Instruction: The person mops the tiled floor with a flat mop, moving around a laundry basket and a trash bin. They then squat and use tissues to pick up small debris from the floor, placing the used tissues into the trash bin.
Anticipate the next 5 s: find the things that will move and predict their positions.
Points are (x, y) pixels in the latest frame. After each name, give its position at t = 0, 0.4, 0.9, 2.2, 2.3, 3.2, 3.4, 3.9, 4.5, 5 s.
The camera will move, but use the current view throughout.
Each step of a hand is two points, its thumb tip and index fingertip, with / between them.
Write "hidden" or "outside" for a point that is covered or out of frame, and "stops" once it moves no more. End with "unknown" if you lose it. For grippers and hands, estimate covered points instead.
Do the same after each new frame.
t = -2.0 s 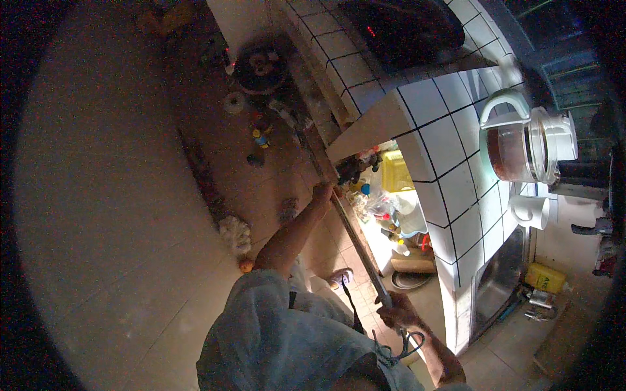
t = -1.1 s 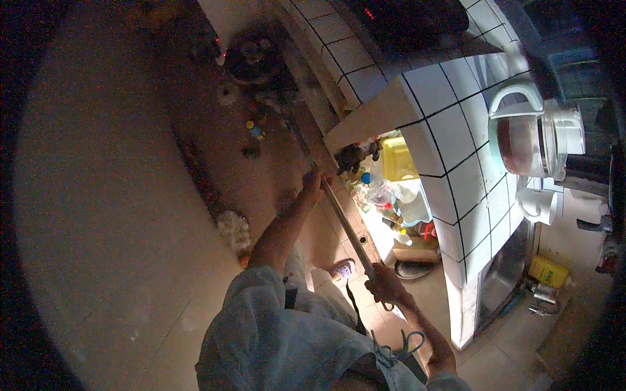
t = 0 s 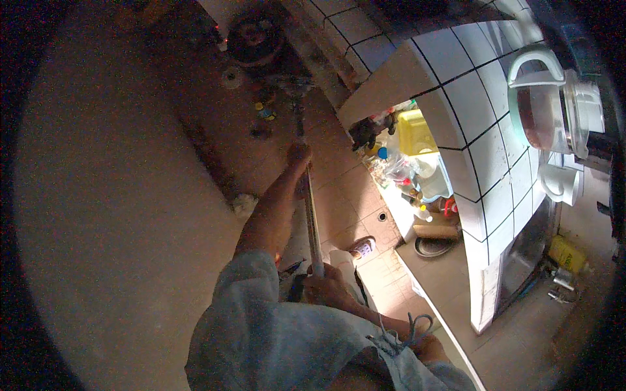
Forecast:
flat mop with metal handle: (307, 181) (300, 181) (339, 242) (347, 239) (348, 231) (390, 300) (387, 301) (395, 320) (399, 306) (405, 318)
left hand: (307, 151)/(302, 149) (307, 148)/(299, 144) (333, 196)/(340, 203) (356, 247)/(349, 243) (355, 232)/(346, 231) (389, 305)/(384, 303) (380, 275)/(374, 274) (390, 326)/(383, 323) (393, 299)/(384, 297) (404, 321)/(397, 316)
right hand: (303, 282)/(305, 274) (286, 289)/(284, 284) (337, 345)/(337, 341) (371, 352)/(373, 347) (378, 339)/(381, 334) (413, 381)/(412, 379) (407, 363)/(408, 359) outside (416, 382)/(415, 378) (417, 382)/(413, 379)

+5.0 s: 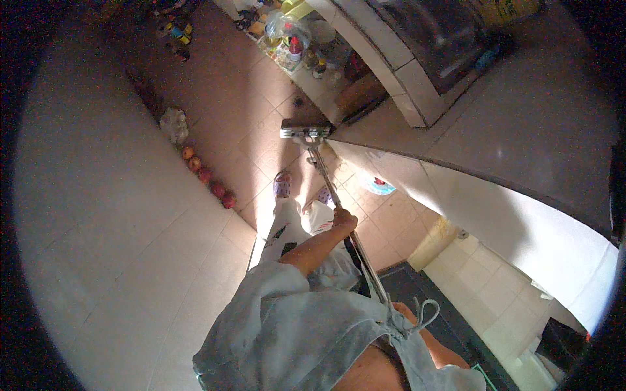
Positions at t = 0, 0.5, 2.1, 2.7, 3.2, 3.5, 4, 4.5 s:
flat mop with metal handle: (337, 202) (307, 184) (317, 206) (275, 201) (300, 228) (310, 219) (313, 225) (381, 259)
left hand: (351, 219)/(339, 214) (322, 188)/(309, 186) (342, 219)/(338, 219) (245, 183)/(256, 188) (325, 296)/(330, 296) (331, 306)/(334, 304) (329, 299)/(329, 294) (331, 287)/(334, 282)
right hand: (385, 314)/(380, 310) (366, 299)/(361, 296) (370, 327)/(372, 322) (333, 263)/(334, 260) (355, 244)/(351, 245) (358, 241)/(363, 241) (380, 257)/(386, 259) (439, 301)/(446, 301)

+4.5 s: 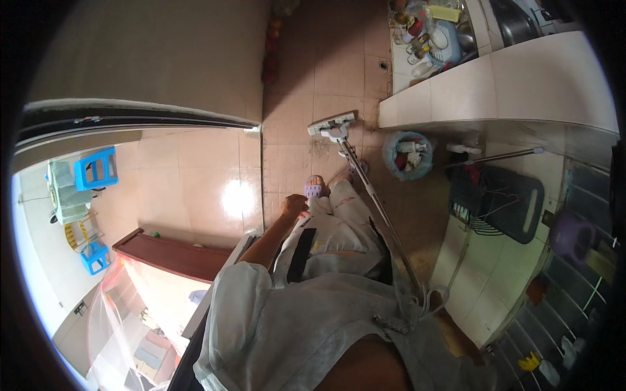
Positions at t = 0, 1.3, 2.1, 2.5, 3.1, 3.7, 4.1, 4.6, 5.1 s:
flat mop with metal handle: (377, 200) (352, 209) (376, 169) (374, 185) (373, 214) (368, 201) (365, 195) (369, 224) (361, 213)
left hand: (303, 197)/(307, 197) (322, 190)/(323, 195) (349, 183)/(349, 187) (375, 197)/(374, 200) (374, 228)/(369, 230) (368, 226)/(364, 220) (372, 208)/(365, 206) (364, 248)/(360, 247) (364, 222)/(361, 224)
right hand: (405, 292)/(412, 298) (394, 300)/(398, 301) (381, 265)/(385, 267) (382, 274)/(383, 277) (372, 322)/(369, 325) (379, 303)/(378, 306) (387, 301)/(386, 302) (377, 332)/(377, 333) (378, 327)/(378, 328)

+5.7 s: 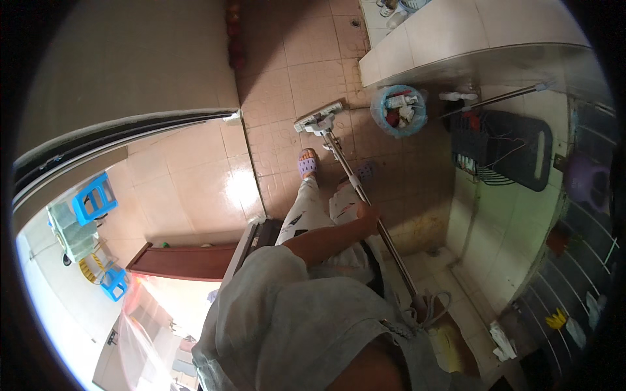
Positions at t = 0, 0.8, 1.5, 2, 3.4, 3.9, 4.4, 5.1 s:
flat mop with metal handle: (363, 195) (353, 185) (412, 222) (462, 249) (441, 295) (432, 277) (369, 259) (420, 267)
left hand: (373, 198)/(368, 199) (356, 183)/(357, 186) (394, 201)/(393, 204) (435, 207)/(432, 209) (442, 173)/(436, 174) (452, 168)/(447, 169) (455, 207)/(449, 204) (467, 189)/(463, 187)
right hand: (407, 309)/(409, 308) (433, 254)/(434, 252) (468, 312)/(470, 312) (459, 330)/(461, 328) (426, 327)/(423, 336) (407, 294)/(399, 298) (321, 291)/(314, 291) (386, 284)/(375, 285)

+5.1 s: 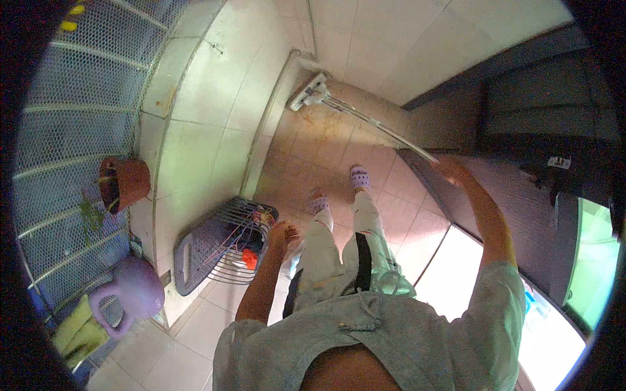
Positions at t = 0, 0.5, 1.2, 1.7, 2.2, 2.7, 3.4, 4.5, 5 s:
flat mop with metal handle: (379, 126) (391, 175) (393, 198) (389, 284) (386, 287) (381, 292) (427, 282) (357, 269) (371, 266)
dark door with glass panel: (533, 230) (533, 230) (533, 230) (533, 230) (533, 230) (522, 190) (511, 208) (492, 347) (465, 324)
left hand: (286, 223)/(289, 221) (292, 222)/(296, 222) (291, 210)/(293, 211) (318, 202)/(320, 203) (505, 168)/(510, 130) (559, 173)/(562, 137) (555, 217)/(565, 185) (449, 337)/(488, 323) (421, 379)/(456, 377)
right hand: (435, 170)/(443, 174) (437, 230)/(446, 239) (409, 264)/(416, 266) (391, 348)/(388, 360) (377, 338)/(379, 343) (358, 341)/(355, 347) (406, 295)/(398, 303) (312, 360)/(306, 363) (315, 332)/(311, 334)

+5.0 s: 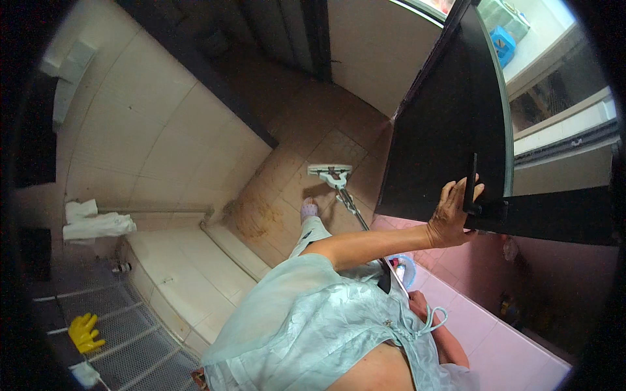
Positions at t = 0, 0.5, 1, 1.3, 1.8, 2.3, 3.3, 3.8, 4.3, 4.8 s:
flat mop with metal handle: (364, 225) (342, 164) (312, 149) (314, 165) (350, 199) (353, 194) (374, 217) (357, 145) (379, 195) (358, 271)
left hand: (474, 227)/(481, 183) (362, 178)/(364, 163) (305, 182)/(307, 180) (314, 180)/(317, 178) (310, 188)/(313, 188) (303, 210)/(306, 210) (310, 208)/(314, 209) (298, 191)/(302, 192) (320, 197)/(324, 199) (319, 201)/(321, 203)
right hand: (403, 300)/(406, 303) (359, 201)/(363, 210) (324, 180)/(330, 192) (336, 201)/(343, 210) (380, 246)/(388, 252) (385, 250)/(395, 261) (393, 276)/(397, 290) (377, 183)/(383, 194) (379, 250)/(382, 263) (365, 337)/(366, 348)

